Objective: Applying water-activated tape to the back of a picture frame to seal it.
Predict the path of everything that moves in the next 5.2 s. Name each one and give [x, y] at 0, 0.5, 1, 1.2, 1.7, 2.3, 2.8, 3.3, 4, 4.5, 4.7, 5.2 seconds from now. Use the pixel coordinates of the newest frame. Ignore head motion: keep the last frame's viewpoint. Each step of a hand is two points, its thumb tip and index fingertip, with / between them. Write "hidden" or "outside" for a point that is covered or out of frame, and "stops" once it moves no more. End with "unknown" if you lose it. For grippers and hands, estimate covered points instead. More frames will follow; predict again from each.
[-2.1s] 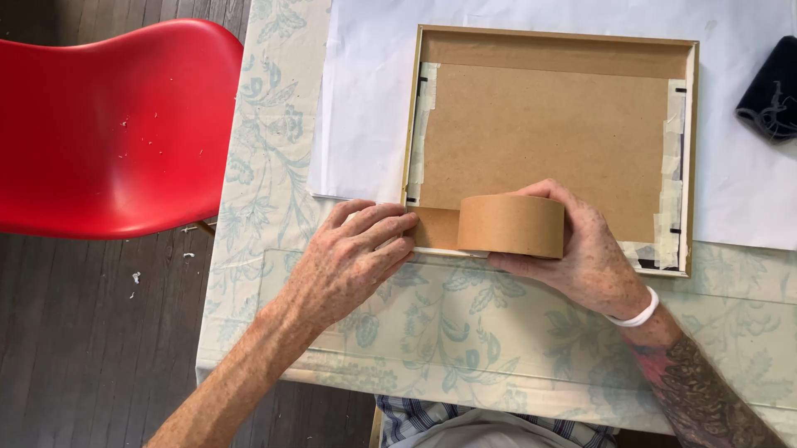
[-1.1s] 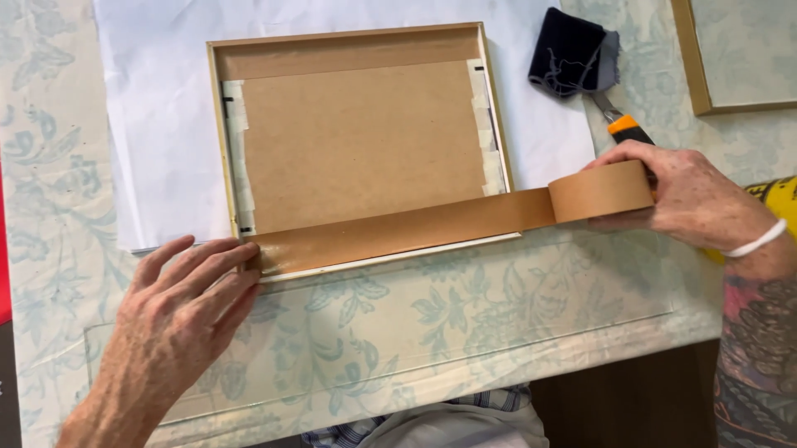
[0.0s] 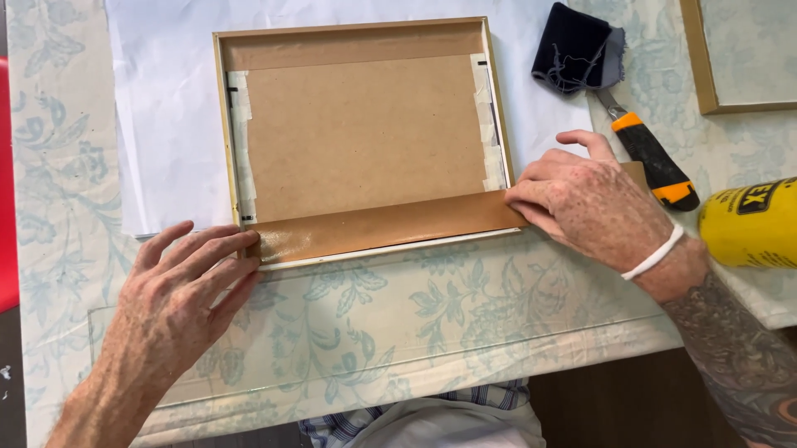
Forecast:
roll of brown paper tape: [630, 177] [630, 177] [630, 177] [630, 177] [630, 177] [630, 177] [630, 177] [581, 193] [666, 192] [706, 231] outside outside
left hand: [254, 269]/[260, 251] [256, 269]/[259, 257] [256, 268]/[260, 258] [256, 269]/[260, 257] [257, 270]/[258, 260] [256, 269]/[260, 259] [274, 272]/[265, 263] [412, 198]/[438, 172] [561, 257]/[552, 245] [611, 352]/[608, 340] [641, 341]/[632, 320] [687, 274]/[662, 213]
right hand: [513, 204]/[514, 205] [508, 194]/[511, 191] [511, 223]/[511, 192] [512, 220]/[510, 193] [506, 189]/[512, 190] [513, 220]/[519, 214] [511, 215]/[516, 201] [544, 194]/[558, 152] [614, 208]/[663, 139] [651, 226]/[661, 160] [707, 333]/[704, 277] [673, 274]/[680, 243]

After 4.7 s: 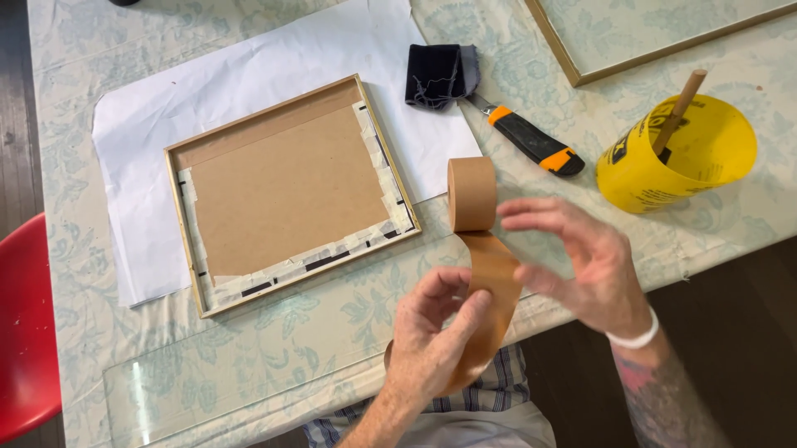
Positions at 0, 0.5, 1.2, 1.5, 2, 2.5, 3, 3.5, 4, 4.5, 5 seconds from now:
left hand: [483, 297]/[485, 283] [495, 231]/[468, 188] [481, 200]/[479, 195] [481, 199]/[480, 196] [488, 211]/[474, 191] [488, 205]/[474, 186] [493, 208]/[489, 200] [496, 220]/[494, 211] [493, 220]/[491, 211] [494, 221]/[493, 213] [495, 223]/[496, 217]
right hand: [513, 274]/[507, 230] [502, 235]/[507, 208] [509, 193]/[498, 193] [528, 187]/[503, 190] [513, 196]/[512, 192] [512, 198]/[514, 192] [492, 202]/[492, 190] [533, 220]/[531, 214] [513, 211]/[506, 206] [498, 214]/[496, 207] [490, 213]/[496, 212]

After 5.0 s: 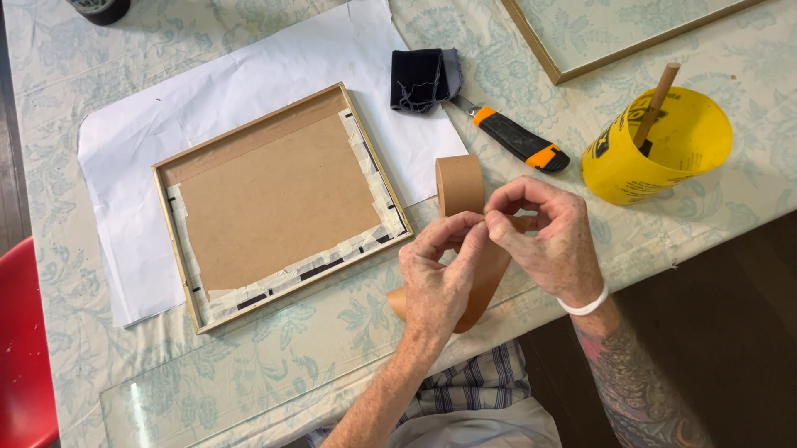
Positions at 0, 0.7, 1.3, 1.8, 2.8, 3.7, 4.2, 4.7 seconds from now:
black and orange utility knife: [514, 137] [514, 137] [514, 137] [514, 137] [514, 137] [534, 172] [602, 247] [556, 216]
left hand: [487, 224]/[488, 218] [486, 224]/[486, 217] [488, 226]/[488, 218] [475, 220]/[472, 212] [470, 227]/[465, 213] [452, 230]/[444, 208] [456, 223]/[457, 218] [474, 233]/[466, 222]
right hand: [482, 214]/[488, 213] [480, 216]/[484, 213] [485, 217]/[487, 215] [528, 210]/[519, 204] [486, 219]/[485, 215] [524, 193]/[538, 144] [611, 259]/[581, 225] [569, 229]/[527, 195]

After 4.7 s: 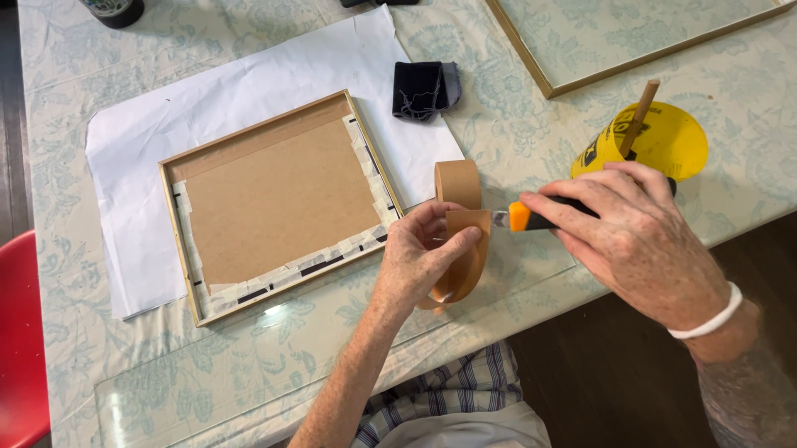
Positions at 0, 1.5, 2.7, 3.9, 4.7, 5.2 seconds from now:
roll of brown paper tape: [457, 183] [457, 183] hidden [470, 178] [453, 146] [431, 157]
strip of brown paper tape: hidden hidden [463, 220] [446, 224] [384, 276] [350, 298]
black and orange utility knife: [554, 214] [558, 217] [522, 150] [526, 166] stops
left hand: [476, 231]/[467, 221] [481, 243]/[451, 256] [468, 193]/[465, 179] [441, 163]/[437, 168] [378, 220]/[374, 226] [342, 250]/[294, 262]
right hand: [565, 229]/[526, 195] [562, 224]/[533, 197] [521, 167]/[521, 133] [472, 192]/[464, 154] [452, 137]/[490, 137] [359, 232]/[350, 214]

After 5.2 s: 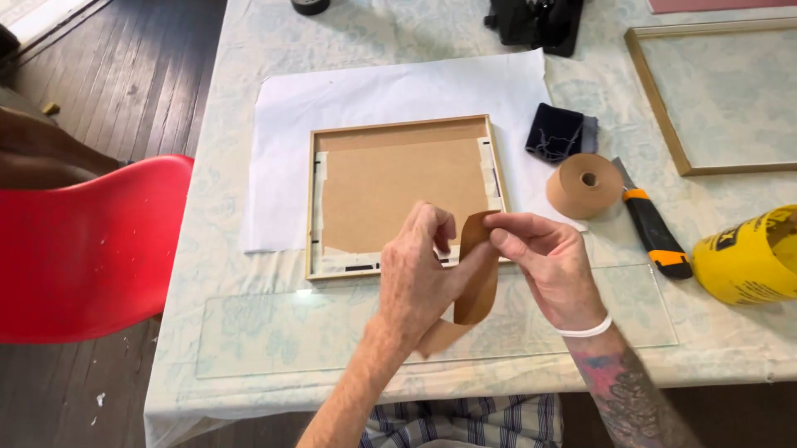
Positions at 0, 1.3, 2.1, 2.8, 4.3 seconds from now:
strip of brown paper tape: [476, 289] [477, 282] [485, 339] [450, 310] [425, 318]
left hand: [488, 243]/[449, 239] [372, 255]/[368, 245] [435, 325]/[454, 296] [342, 286]/[336, 273] outside/[775, 204]
right hand: [496, 234]/[490, 216] [526, 312]/[534, 301] [459, 285]/[448, 262] [544, 342]/[542, 324] outside

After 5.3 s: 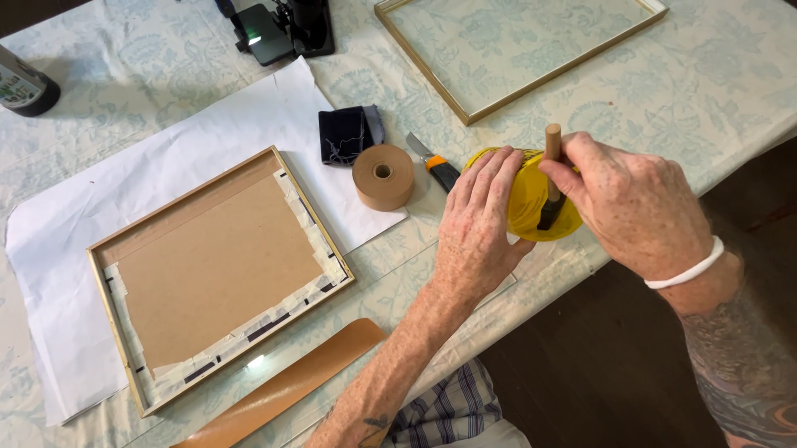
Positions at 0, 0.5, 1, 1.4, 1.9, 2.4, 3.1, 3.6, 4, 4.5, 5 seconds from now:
strip of brown paper tape: [284, 388] [284, 388] [284, 388] [305, 391] [300, 386] [306, 377] [311, 377] [309, 377] [315, 373] [310, 374] [304, 378]
foam brush with wooden handle: [553, 180] [627, 140] [438, 276] [248, 412] [232, 422] [278, 394] [423, 302] [216, 434] [397, 318] [249, 370] [383, 314]
yellow plastic container: [533, 197] [579, 154] hidden hidden hidden hidden [458, 241] stops
left hand: [537, 227]/[518, 156] [585, 206]/[539, 124] [345, 388]/[350, 377] outside outside [221, 444]/[209, 435] [216, 447]/[211, 441] outside outside/[220, 438] [374, 410]/[335, 390] outside
right hand: [545, 169]/[574, 167] [678, 108]/[659, 109] unknown

